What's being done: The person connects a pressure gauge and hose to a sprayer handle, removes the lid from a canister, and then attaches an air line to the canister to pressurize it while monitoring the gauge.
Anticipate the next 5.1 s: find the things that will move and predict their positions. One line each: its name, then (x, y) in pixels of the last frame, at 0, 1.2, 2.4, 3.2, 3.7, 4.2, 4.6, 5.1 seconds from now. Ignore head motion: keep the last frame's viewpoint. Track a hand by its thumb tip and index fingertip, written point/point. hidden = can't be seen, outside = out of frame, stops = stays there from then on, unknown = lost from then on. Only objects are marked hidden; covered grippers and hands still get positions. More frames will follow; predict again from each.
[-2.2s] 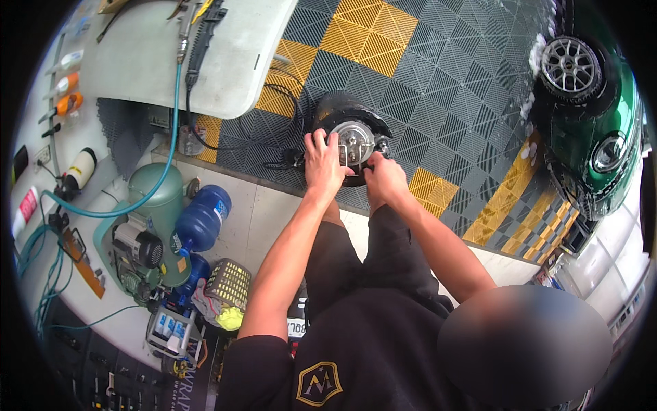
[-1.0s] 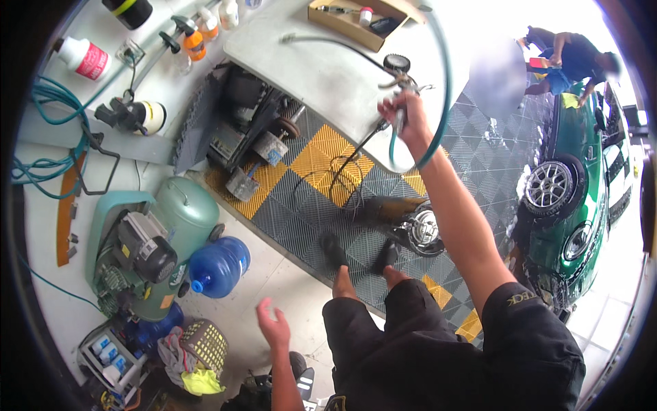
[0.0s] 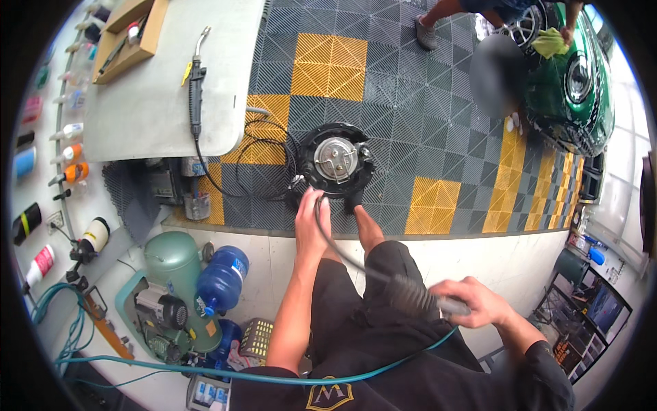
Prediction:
air inflator with pressure gauge and hose: (413, 298) (425, 256) (427, 240) (424, 238) (391, 251) (396, 250) (399, 248) (413, 249)
left hand: (325, 201)/(321, 190) (348, 182)/(343, 192) (357, 176)/(351, 188) (337, 164)/(339, 186) (338, 162)/(338, 184) (339, 161)/(339, 182) (340, 162)/(340, 182) (314, 168)/(323, 154)
right hand: (448, 316)/(427, 293) (460, 283)/(443, 262) (454, 274)/(441, 264) (439, 275)/(429, 222) (408, 270)/(401, 231) (411, 269)/(401, 231) (423, 264)/(400, 233) (434, 268)/(416, 236)

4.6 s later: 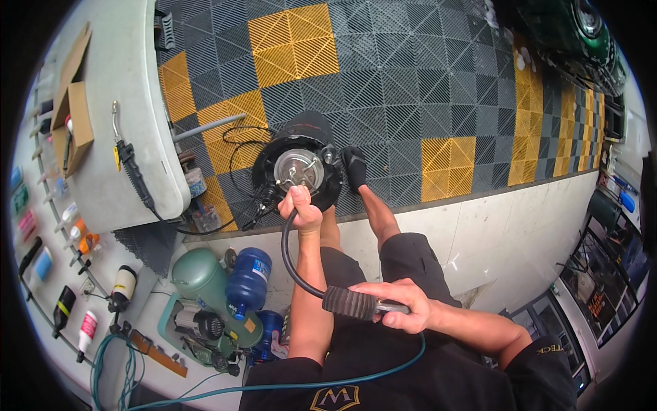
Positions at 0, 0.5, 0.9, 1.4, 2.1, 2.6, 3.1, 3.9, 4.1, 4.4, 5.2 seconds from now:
air inflator with pressure gauge and hose: (352, 303) (375, 297) (382, 321) (388, 309) (384, 318) (371, 305) (371, 301) (400, 269) (401, 270) (399, 266) (398, 262)
left hand: (294, 185)/(303, 204) (267, 201)/(272, 182) (289, 175)/(283, 173) (280, 166)/(285, 169) (300, 214)/(300, 218) (275, 201)/(294, 215) (275, 198)/(293, 212) (297, 183)/(305, 202) (298, 190)/(306, 204) (304, 184)/(307, 199) (308, 183)/(309, 197)
right hand: (379, 321)/(353, 285) (399, 319)/(376, 282) (408, 333)/(385, 305) (411, 327)/(392, 296) (411, 332)/(387, 305) (399, 323)/(375, 294) (399, 320)/(376, 290) (422, 284)/(397, 270) (423, 274)/(397, 274) (420, 271)/(399, 275) (422, 270)/(403, 273)

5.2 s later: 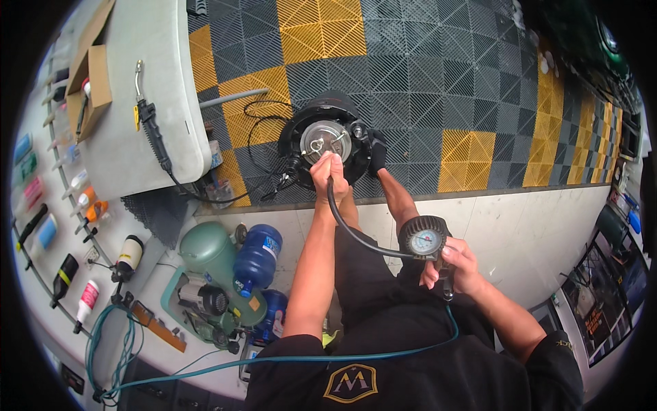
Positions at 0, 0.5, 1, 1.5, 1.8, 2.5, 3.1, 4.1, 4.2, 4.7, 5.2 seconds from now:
air inflator with pressure gauge and hose: (423, 240) (429, 237) (433, 236) (437, 235) (437, 236) (437, 234) (438, 233) (453, 203) (455, 204) (431, 183) (418, 185)
left hand: (336, 154)/(335, 169) (338, 154)/(338, 167) (340, 153)/(340, 166) (340, 152)/(340, 166) (342, 151)/(342, 165) (344, 150)/(344, 164) (341, 150)/(343, 163) (335, 141)/(330, 161) (332, 143)/(326, 162) (312, 168)/(312, 177) (303, 155)/(309, 167)
right hand: (446, 250)/(426, 253) (448, 246)/(428, 250) (451, 246)/(430, 251) (453, 248)/(433, 254) (454, 247)/(434, 256) (452, 247)/(431, 251) (454, 245)/(433, 249) (476, 263)/(467, 190) (478, 256)/(459, 194) (436, 209)/(425, 204) (426, 200)/(406, 195)

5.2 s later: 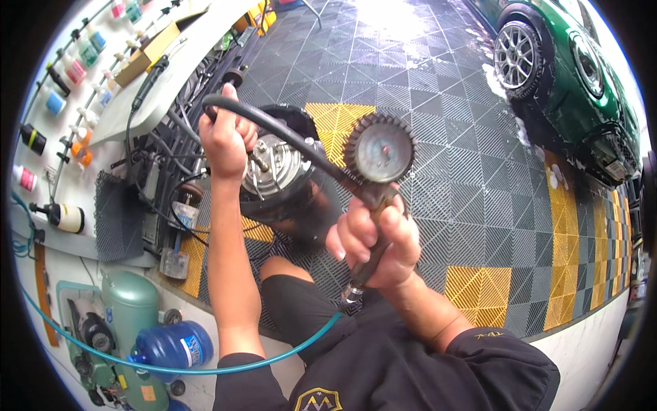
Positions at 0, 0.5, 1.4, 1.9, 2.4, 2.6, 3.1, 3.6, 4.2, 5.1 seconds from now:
air inflator with pressure gauge and hose: (378, 159) (370, 176) (368, 178) (367, 181) (364, 183) (363, 184) (361, 186) stops
right hand: (399, 206)/(358, 201) (381, 217)/(364, 242) (378, 225)/(344, 222) (372, 234)/(341, 195) (376, 228)/(345, 231) (373, 230)/(349, 239) (368, 236)/(340, 210) (373, 231)/(345, 240) (371, 233)/(343, 239) (369, 234)/(349, 247)

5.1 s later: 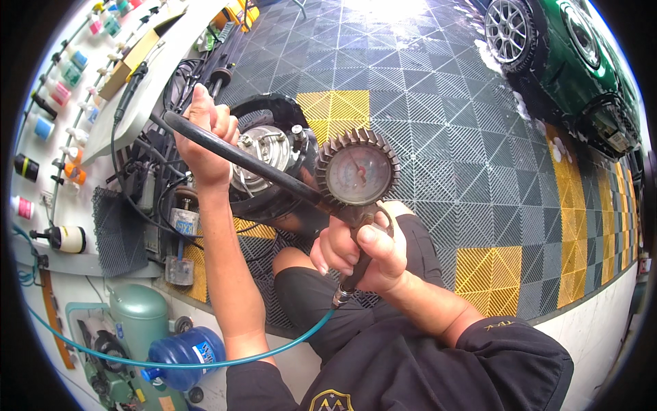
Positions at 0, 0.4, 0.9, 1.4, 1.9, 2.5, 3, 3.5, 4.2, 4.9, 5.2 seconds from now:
air inflator with pressure gauge and hose: (356, 177) (356, 175) (354, 175) (360, 175) (368, 173) (369, 173) (370, 172) (371, 170) (370, 172) stops
left hand: (197, 86)/(200, 130) (197, 86)/(201, 130) (198, 87)/(201, 130) (197, 89)/(205, 130) stops
right hand: (370, 227)/(349, 243) (371, 225)/(346, 240) (367, 227)/(345, 236) (368, 230)/(334, 206) (377, 228)/(355, 239) (378, 228)/(353, 235) (378, 224)/(357, 240) (377, 225)/(361, 240) (376, 224)/(359, 242) (376, 226)/(353, 239) (376, 229)/(352, 240)

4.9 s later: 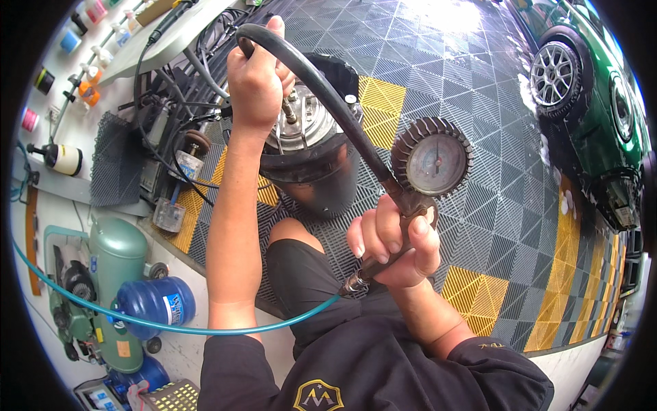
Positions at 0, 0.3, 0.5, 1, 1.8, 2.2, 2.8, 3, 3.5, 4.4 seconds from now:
air inflator with pressure gauge and hose: (431, 166) (427, 167) (423, 163) (438, 163) (395, 165) (433, 169) (462, 123) (481, 144) (440, 146) (416, 163)
left hand: (271, 21)/(265, 68) (272, 20)/(264, 66) (267, 21)/(262, 66) (263, 26)/(257, 65) (240, 23)/(237, 63) (252, 22)/(247, 62) (268, 27)/(266, 65) (267, 26)/(264, 69) (268, 26)/(261, 70) (275, 27)/(265, 72)
right hand: (422, 219)/(392, 226) (423, 222)/(390, 227) (421, 219)/(375, 208) (438, 264)/(386, 190) (455, 263)/(388, 213) (469, 254)/(397, 227) (479, 221)/(449, 149) (477, 234)/(467, 151) (421, 215)/(408, 191) (398, 221)/(387, 220)

